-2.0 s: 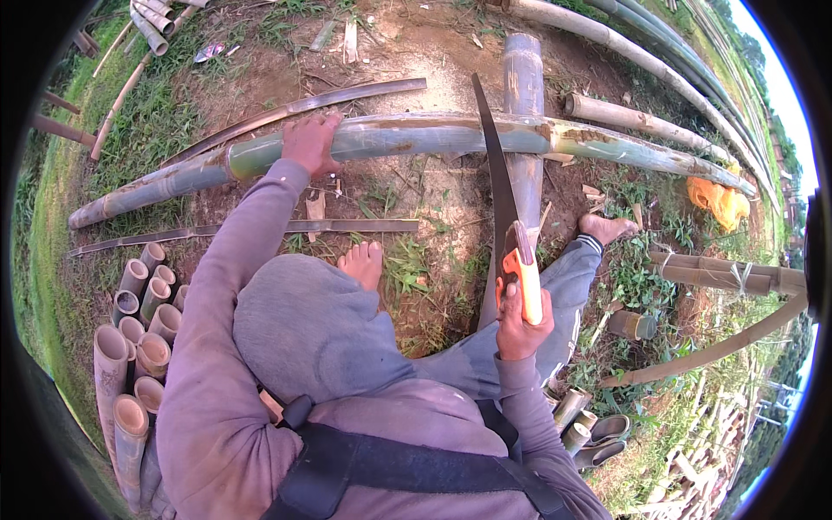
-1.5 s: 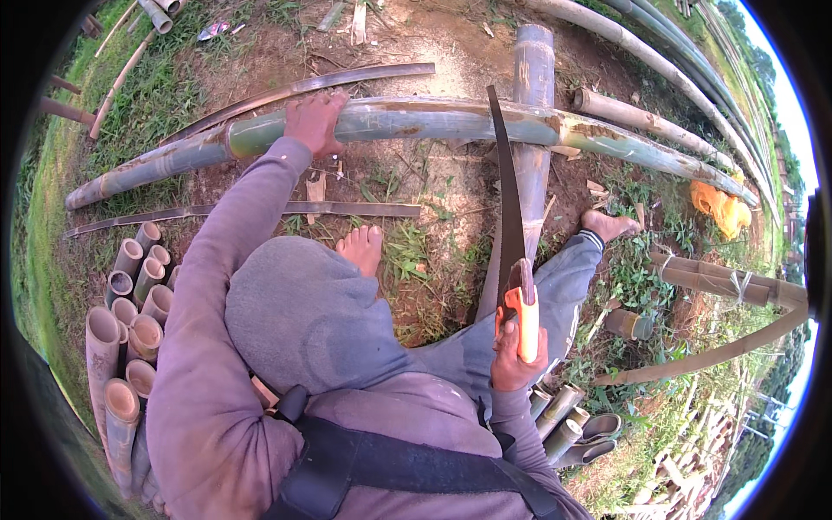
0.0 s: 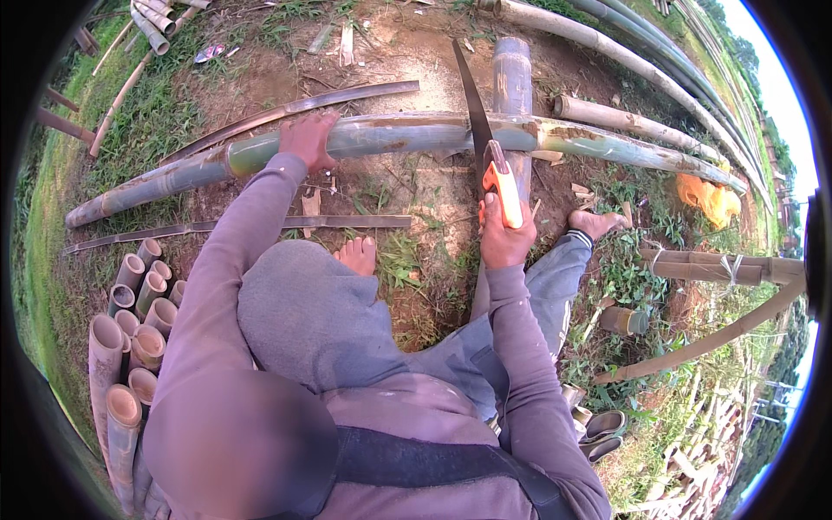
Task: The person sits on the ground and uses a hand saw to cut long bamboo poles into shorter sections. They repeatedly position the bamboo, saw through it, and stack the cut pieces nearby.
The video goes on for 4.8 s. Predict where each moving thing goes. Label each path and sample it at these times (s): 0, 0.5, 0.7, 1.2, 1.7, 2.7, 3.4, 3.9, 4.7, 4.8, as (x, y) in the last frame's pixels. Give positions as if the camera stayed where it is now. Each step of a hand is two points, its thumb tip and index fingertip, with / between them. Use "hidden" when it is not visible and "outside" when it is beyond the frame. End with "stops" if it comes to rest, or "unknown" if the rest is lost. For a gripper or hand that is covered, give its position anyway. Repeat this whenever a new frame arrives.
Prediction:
hand saw with orange handle: (490, 153) (491, 130) (491, 200) (486, 134) (497, 128) (491, 199) (496, 233) (497, 245) (488, 132) (485, 144)
right hand: (490, 201)/(495, 204) (490, 172)/(493, 178) (492, 254)/(498, 255) (484, 180)/(490, 179) (481, 152)/(491, 162) (492, 250)/(498, 249) (496, 289)/(502, 289) (502, 293)/(506, 291) (491, 176)/(495, 181) (487, 188)/(491, 194)

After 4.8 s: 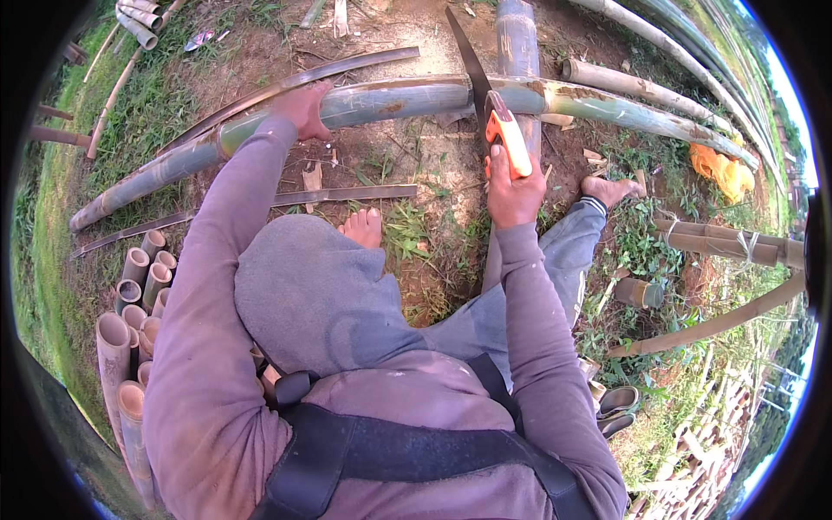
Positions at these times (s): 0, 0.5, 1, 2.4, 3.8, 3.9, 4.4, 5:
left hand: (325, 132)/(326, 81) (326, 136)/(329, 84) (324, 140)/(326, 91) (315, 139)/(305, 102) (325, 127)/(323, 73) (338, 128)/(340, 69) (348, 135)/(347, 87) (356, 133)/(352, 91)
right hand: (495, 151)/(501, 158) (495, 135)/(500, 140) (492, 145)/(497, 150) (530, 256)/(542, 253) (509, 238)/(530, 227) (491, 224)/(522, 204) (481, 154)/(500, 148) (497, 141)/(524, 135)

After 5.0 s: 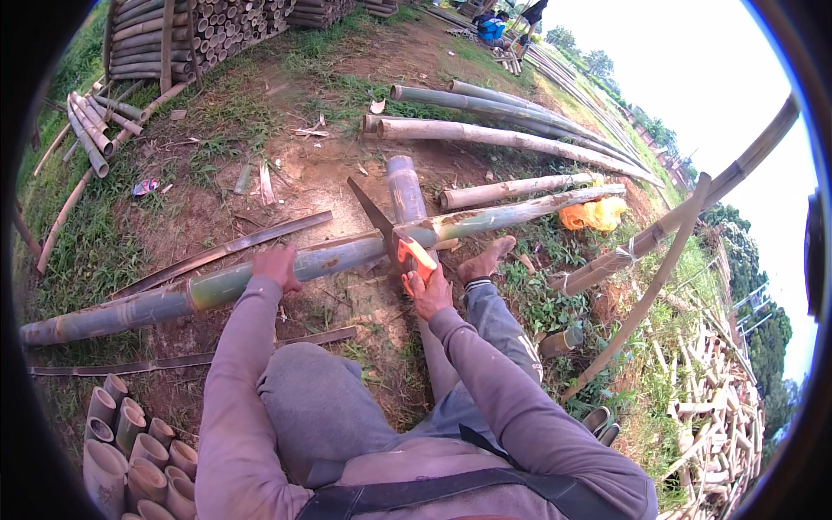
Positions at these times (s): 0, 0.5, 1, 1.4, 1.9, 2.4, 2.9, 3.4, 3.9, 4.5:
hand saw with orange handle: (397, 238) (393, 237) (394, 226) (396, 227) (425, 287) (408, 267) (394, 230) (395, 234) (400, 257) (396, 244)
right hand: (410, 272)/(427, 262) (400, 274)/(414, 272) (399, 237)/(407, 242) (401, 242)/(404, 247) (454, 327)/(456, 325) (428, 300)/(432, 300) (407, 257)/(410, 259) (405, 261)/(409, 264) (415, 290)/(419, 289) (410, 270)/(413, 271)

